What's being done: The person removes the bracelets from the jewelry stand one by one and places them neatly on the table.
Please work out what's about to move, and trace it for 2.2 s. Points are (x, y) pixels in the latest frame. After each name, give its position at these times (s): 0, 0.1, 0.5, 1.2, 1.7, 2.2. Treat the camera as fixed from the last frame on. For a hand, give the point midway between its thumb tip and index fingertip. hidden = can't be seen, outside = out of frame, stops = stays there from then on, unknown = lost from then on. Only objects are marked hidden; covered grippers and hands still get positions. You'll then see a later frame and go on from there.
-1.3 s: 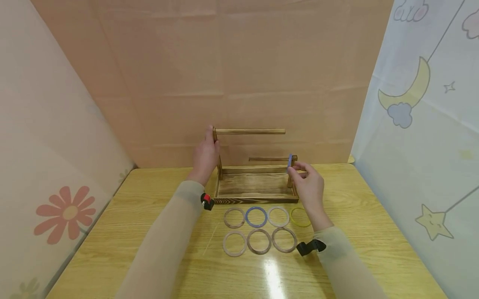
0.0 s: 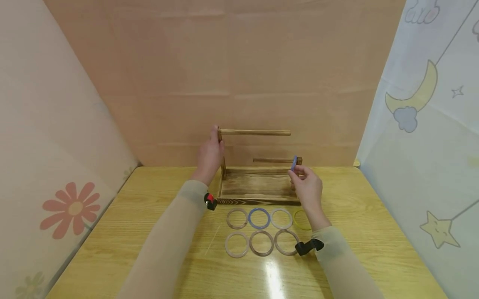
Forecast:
light blue bangle bracelet: hidden (295, 165) (295, 165) (293, 162) (288, 160) (280, 159)

